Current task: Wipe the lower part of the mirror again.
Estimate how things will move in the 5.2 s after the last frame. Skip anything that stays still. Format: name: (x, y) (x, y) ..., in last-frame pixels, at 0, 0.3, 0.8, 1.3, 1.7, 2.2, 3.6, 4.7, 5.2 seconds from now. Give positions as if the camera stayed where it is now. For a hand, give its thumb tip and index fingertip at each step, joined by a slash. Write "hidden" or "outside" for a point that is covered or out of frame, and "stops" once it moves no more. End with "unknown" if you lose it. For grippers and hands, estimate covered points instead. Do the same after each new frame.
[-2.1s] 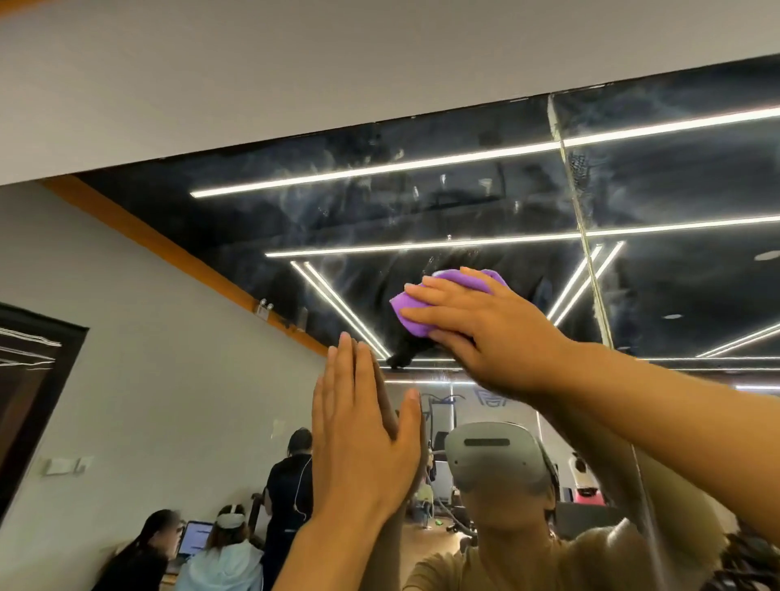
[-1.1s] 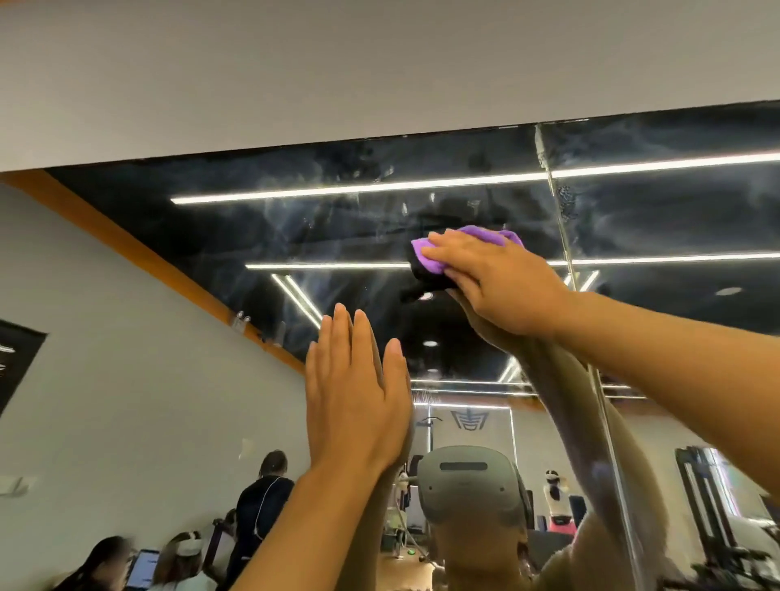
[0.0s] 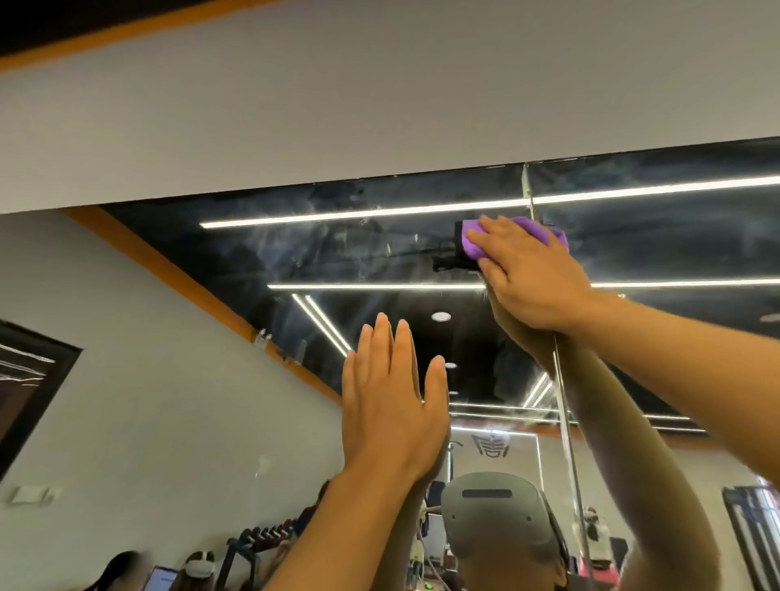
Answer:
purple cleaning cloth: (511, 241) (492, 304) (499, 173) (414, 266) (444, 183) (350, 232) (282, 223) (325, 192) (239, 323)
left hand: (436, 354)/(400, 307) (437, 348)/(397, 299) (418, 310)/(378, 256) (389, 324)/(340, 263) (333, 343)/(291, 279) (322, 353)/(265, 282) (217, 390)/(168, 313) (156, 364)/(146, 304) (177, 383)/(169, 321)
right hand: (480, 255)/(470, 229) (483, 334)/(451, 303) (476, 182)/(474, 170) (400, 289)/(377, 262) (419, 194)/(415, 175) (328, 249)/(314, 220) (262, 236)/(256, 214) (304, 202)/(307, 203) (225, 344)/(213, 317)

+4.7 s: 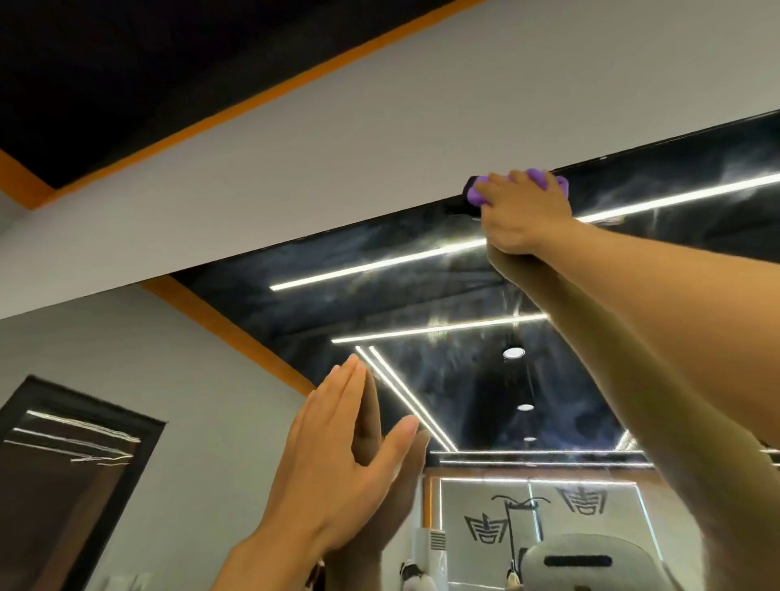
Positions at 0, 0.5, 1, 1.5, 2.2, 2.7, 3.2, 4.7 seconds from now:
purple cleaning cloth: (517, 190) (496, 352) (564, 233) (599, 382) (584, 342) (586, 200) (714, 442) outside
left hand: (412, 418)/(360, 342) (459, 443)/(391, 360) (479, 451)/(400, 371) (578, 516)/(446, 417) (583, 505)/(451, 411) (695, 516)/(535, 406) (696, 545)/(539, 438) outside
right hand: (491, 206)/(489, 209) (493, 382)/(445, 350) (537, 258)/(517, 245) (594, 430)/(532, 389) (573, 381)/(524, 351) (570, 217)/(543, 211) (730, 544)/(635, 467) outside

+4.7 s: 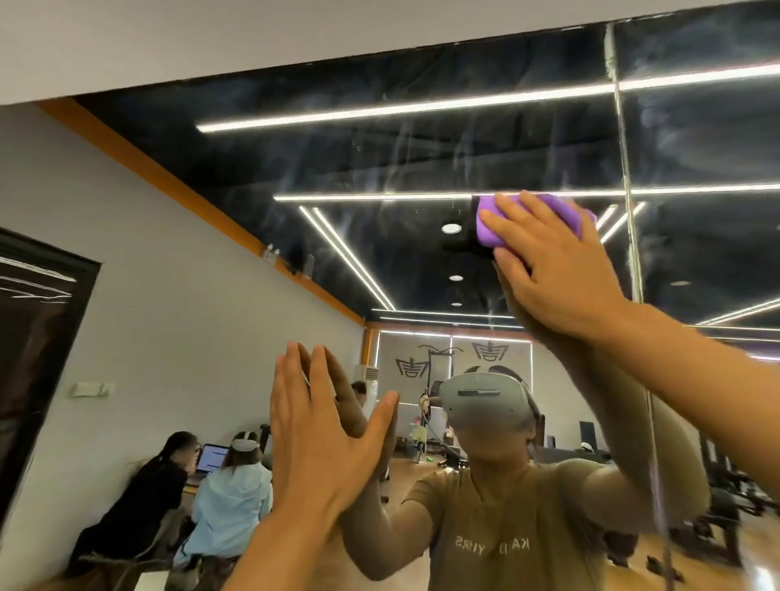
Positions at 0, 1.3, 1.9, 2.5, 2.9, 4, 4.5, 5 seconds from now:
purple cleaning cloth: (533, 221) outside outside outside outside outside outside outside
left hand: (395, 392)/(306, 334) outside outside outside outside outside outside unknown
right hand: (499, 248)/(486, 216) outside outside outside outside outside outside unknown

